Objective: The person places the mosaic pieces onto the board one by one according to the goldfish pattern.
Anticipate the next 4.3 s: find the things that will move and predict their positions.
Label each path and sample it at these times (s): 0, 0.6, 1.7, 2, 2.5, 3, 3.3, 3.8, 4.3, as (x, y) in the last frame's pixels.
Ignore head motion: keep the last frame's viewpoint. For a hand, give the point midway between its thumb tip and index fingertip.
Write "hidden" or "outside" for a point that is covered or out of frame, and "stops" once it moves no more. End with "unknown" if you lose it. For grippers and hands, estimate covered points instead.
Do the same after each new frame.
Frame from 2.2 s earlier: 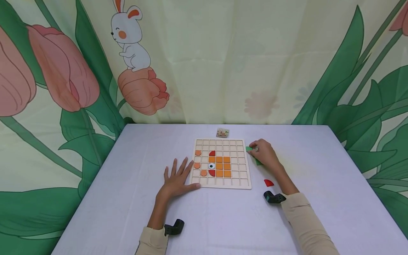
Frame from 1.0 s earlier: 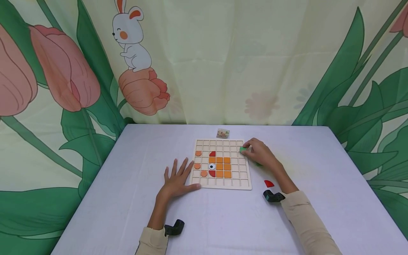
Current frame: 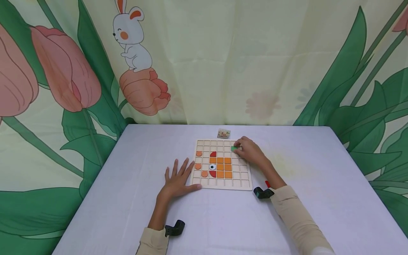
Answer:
right hand: (237, 149) (237, 149) (238, 149) (242, 149) (256, 153) (264, 158) (262, 157) (256, 156) (256, 156)

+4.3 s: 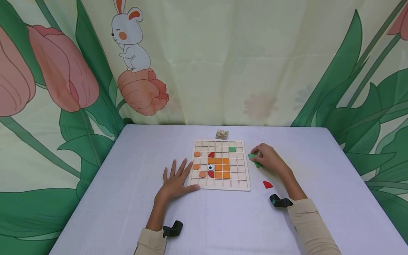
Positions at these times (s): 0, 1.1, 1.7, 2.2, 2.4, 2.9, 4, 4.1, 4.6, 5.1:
green square tile: (251, 156) (248, 155) (238, 155) (233, 155) stops
right hand: (254, 157) (250, 156) (240, 156) (235, 157) (235, 156) (234, 156) (243, 158) (246, 160) (260, 175) (267, 189)

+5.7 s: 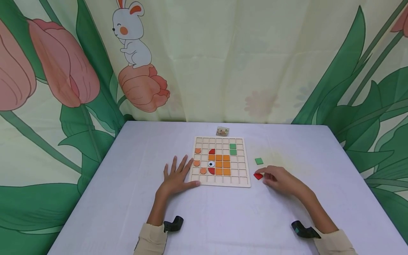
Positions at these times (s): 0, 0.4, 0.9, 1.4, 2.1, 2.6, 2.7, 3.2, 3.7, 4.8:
red quarter-circle tile: (258, 176) (259, 178) (260, 178) (260, 179) (258, 178) (249, 172) (247, 172) (237, 170) stops
right hand: (263, 178) (262, 180) (263, 180) (260, 183) (258, 180) (249, 176) (247, 175) (237, 174) stops

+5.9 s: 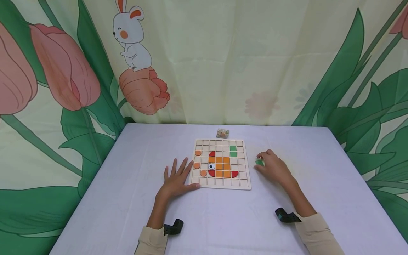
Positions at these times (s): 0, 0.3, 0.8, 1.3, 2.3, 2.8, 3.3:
green square tile: (259, 162) (259, 163) (259, 163) (258, 163) (244, 156) (240, 154) hidden
right hand: (259, 163) (261, 164) (260, 165) (260, 166) (246, 158) (242, 156) unknown

